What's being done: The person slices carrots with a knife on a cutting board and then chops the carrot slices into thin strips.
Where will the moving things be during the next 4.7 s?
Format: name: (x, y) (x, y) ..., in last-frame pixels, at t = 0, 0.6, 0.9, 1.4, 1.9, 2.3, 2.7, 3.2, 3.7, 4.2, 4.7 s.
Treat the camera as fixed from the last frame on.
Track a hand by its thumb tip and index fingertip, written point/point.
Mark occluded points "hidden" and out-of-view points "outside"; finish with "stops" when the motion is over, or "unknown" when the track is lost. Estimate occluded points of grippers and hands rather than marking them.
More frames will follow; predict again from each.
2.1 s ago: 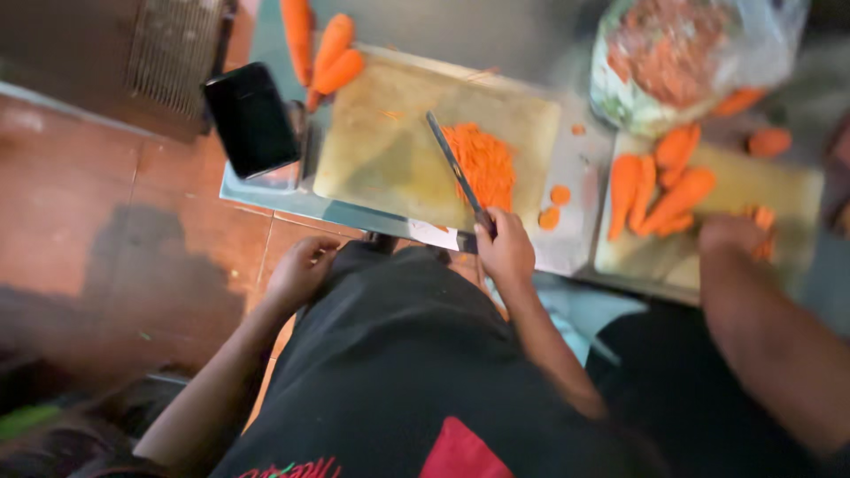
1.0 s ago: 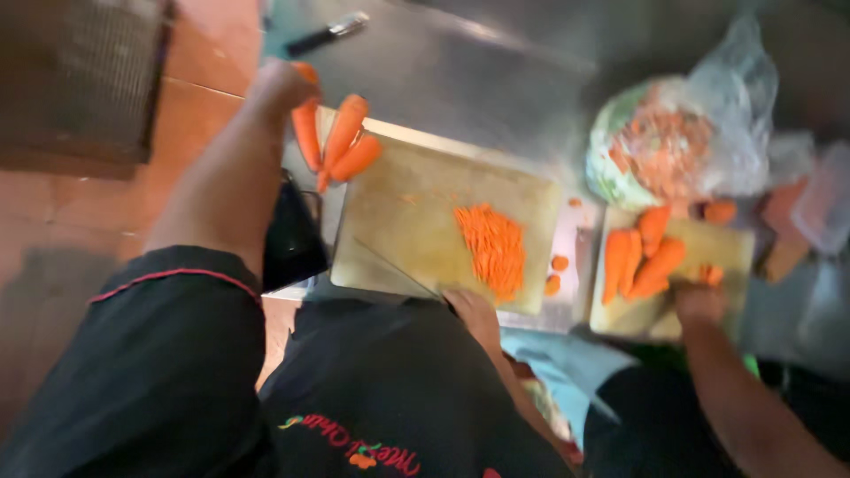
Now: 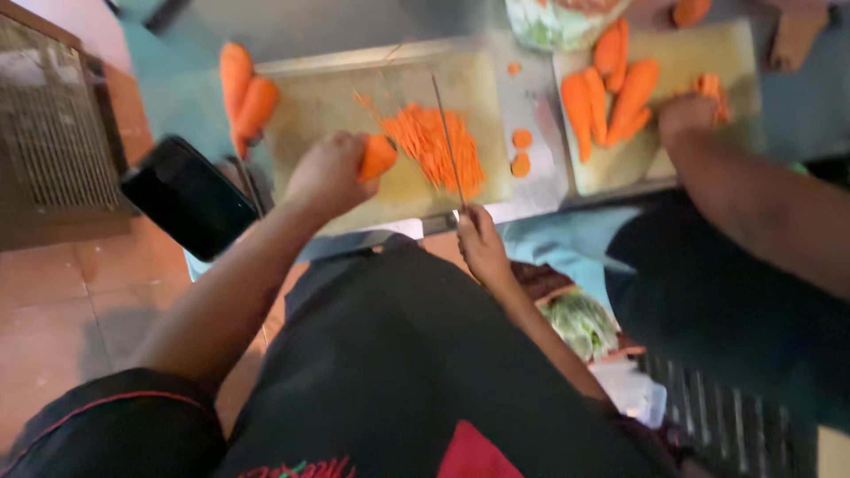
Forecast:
kitchen knife: (452, 157) (393, 170) (395, 176) (400, 173) (410, 192) (385, 211) (366, 214) (384, 192) (362, 156) (366, 171) (394, 192)
long peeled carrot: (356, 162) (368, 189) (359, 193) (367, 185) (341, 199) (341, 219) (337, 224) (336, 222) (326, 241) (327, 232) (329, 231)
left hand: (371, 179)/(363, 152) (389, 205)/(372, 174) (385, 203)/(369, 173) (386, 202)/(374, 175) (345, 215)/(310, 185) (333, 236)/(317, 224) (334, 235)/(320, 223) (332, 238)/(312, 224) (315, 253)/(305, 243) (313, 249)/(303, 235) (316, 245)/(305, 230)
right hand: (466, 218)/(462, 209) (414, 217)/(424, 220) (418, 229)/(432, 231) (414, 217)/(420, 211) (427, 237)/(431, 243) (408, 248)/(422, 246) (400, 257)/(420, 252) (413, 237)/(420, 237) (392, 210)/(408, 195) (400, 207)/(405, 197) (420, 216)/(426, 209)

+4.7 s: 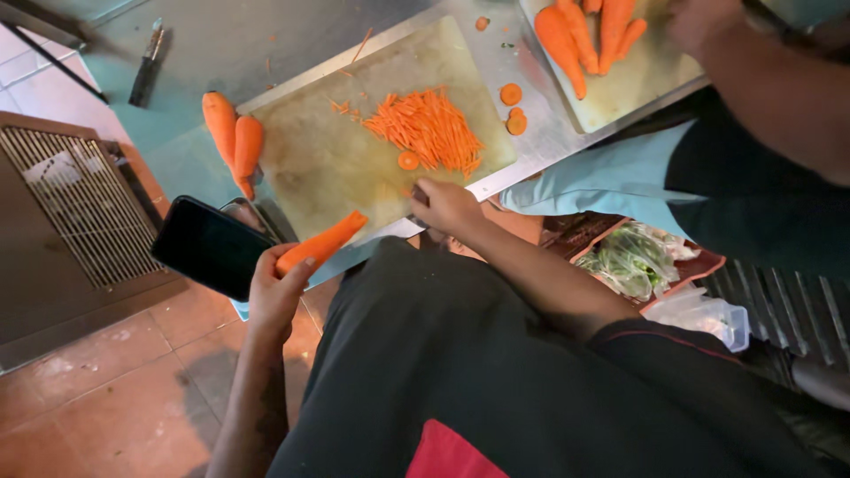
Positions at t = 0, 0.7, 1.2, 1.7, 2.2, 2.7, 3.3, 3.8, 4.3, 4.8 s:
kitchen knife: (379, 189) (356, 166) (498, 65) (379, 193) (362, 207) (348, 204) (357, 205) (355, 203) stops
long peeled carrot: (321, 244) (333, 221) (340, 217) (325, 186) (315, 187) (313, 189) (314, 186) stops
round carrot end slice: (408, 159) (459, 126) (505, 96) (484, 92) stops
left hand: (310, 261)/(300, 249) (315, 231)/(309, 221) (312, 203)/(314, 216) (311, 168)/(285, 169) (313, 175)/(266, 172) stops
right hand: (410, 206)/(416, 196) (402, 190)/(405, 185) (503, 108)/(516, 91) (407, 237)/(419, 226) (381, 234)/(395, 224) (377, 241)/(392, 230) (387, 238)/(402, 230) (378, 232)/(396, 228) stops

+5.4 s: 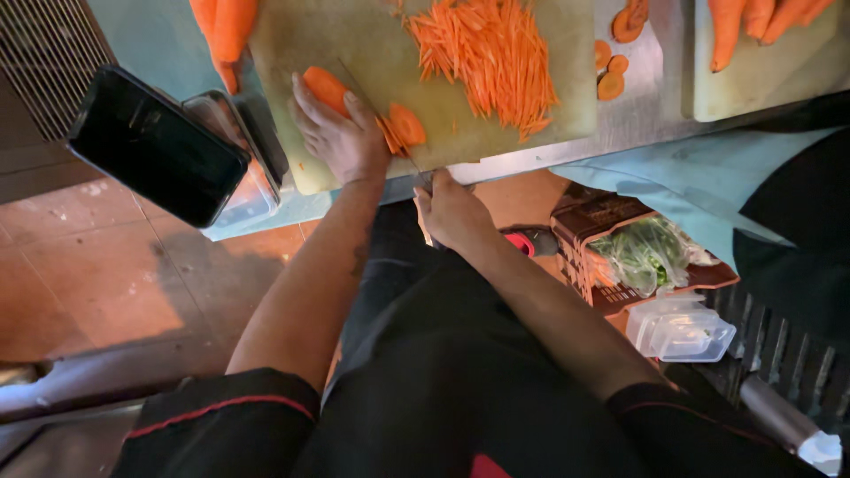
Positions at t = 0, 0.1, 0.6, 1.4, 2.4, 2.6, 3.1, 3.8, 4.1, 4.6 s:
kitchen knife: (396, 139) (393, 131) (406, 135) (406, 131) (408, 153) (407, 147) (407, 146) (399, 149) (396, 145) (394, 141)
long peeled carrot: (345, 106) (343, 101) (347, 108) (362, 111) (365, 113) (362, 108) (359, 107) (355, 111) stops
left hand: (351, 90)/(294, 74) (351, 91)/(292, 75) (356, 95)/(292, 73) (354, 85)/(314, 67) stops
right hand: (419, 192)/(438, 183) (412, 184)/(431, 182) (422, 190)/(435, 185) (431, 200)/(448, 194) (428, 207)/(445, 206) (423, 189)/(444, 193) (423, 189)/(444, 194) (417, 201)/(435, 202) stops

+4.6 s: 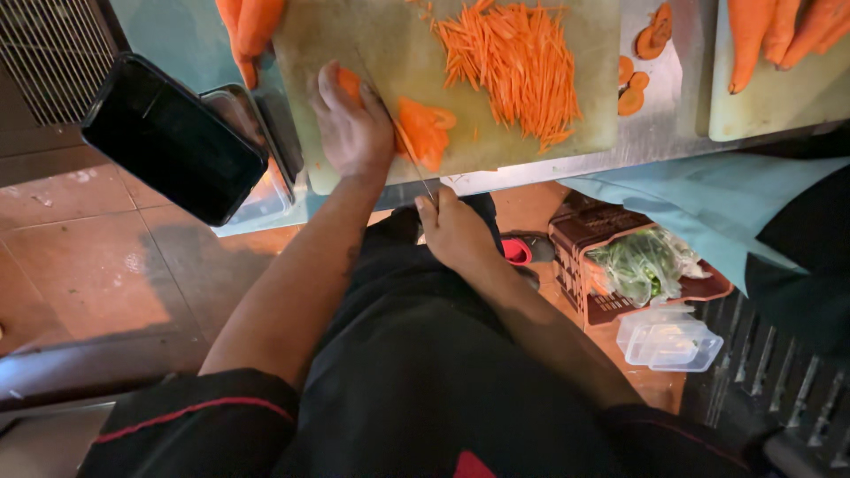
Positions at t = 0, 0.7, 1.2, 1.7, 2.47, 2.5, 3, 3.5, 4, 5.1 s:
kitchen knife: (404, 143) (401, 144) (411, 155) (407, 161) (406, 166) (406, 166) (400, 152) (406, 166) (415, 148) (444, 109)
right hand: (422, 201)/(439, 205) (416, 190)/(431, 194) (428, 212)/(442, 214) (427, 217)/(440, 218) (423, 217)/(436, 210) (422, 217)/(436, 215) (420, 208)/(431, 205) (424, 220)/(437, 220) (442, 200)/(438, 230) (441, 192)/(461, 179)

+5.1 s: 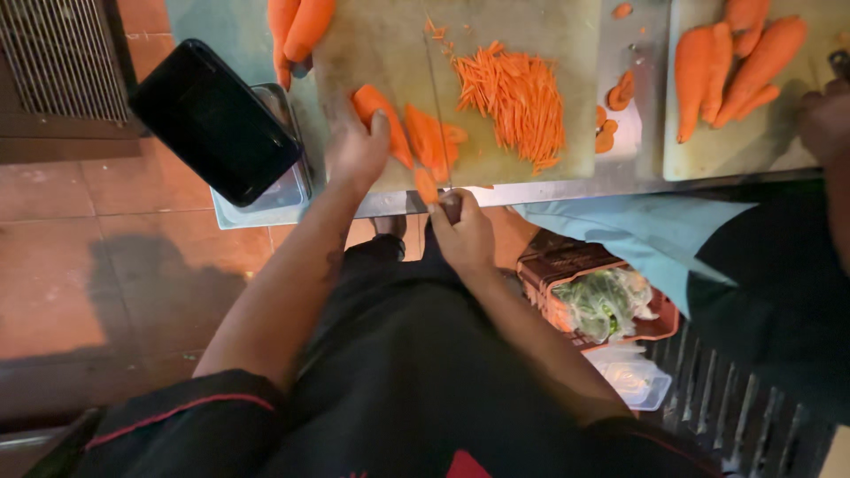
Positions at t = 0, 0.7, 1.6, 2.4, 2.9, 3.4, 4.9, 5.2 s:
kitchen knife: (441, 133) (415, 172) (409, 174) (403, 178) (401, 169) (401, 173) (393, 165) (391, 184)
long peeled carrot: (381, 121) (384, 131) (376, 131) (374, 137) (370, 132) stops
left hand: (381, 112)/(352, 84) (382, 119)/(359, 95) (374, 110)/(354, 97) (375, 113)/(352, 109) stops
right hand: (432, 206)/(449, 197) (424, 225)/(435, 215) (419, 230)/(433, 219) (413, 234)/(428, 227) (414, 230)/(431, 228) (412, 233)/(430, 230) (398, 211)/(412, 215) (403, 230)/(419, 228)

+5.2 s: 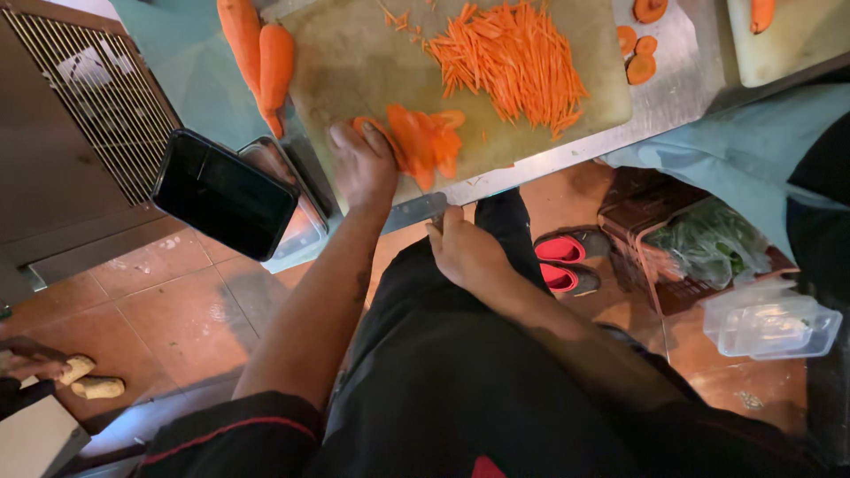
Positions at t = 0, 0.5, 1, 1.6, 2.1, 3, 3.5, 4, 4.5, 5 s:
kitchen knife: (409, 186) (410, 181) (413, 180) (409, 160) (420, 188) (418, 187) (419, 191) (417, 189) (414, 187) (407, 162)
long peeled carrot: (373, 139) (373, 139) (374, 139) (380, 159) (376, 154) (381, 152) stops
left hand: (368, 122)/(352, 125) (365, 123)/(353, 127) (365, 122)/(355, 126) (378, 140)/(364, 137) (368, 136)/(362, 140) (374, 135)/(362, 135) (375, 140)/(364, 139) stops

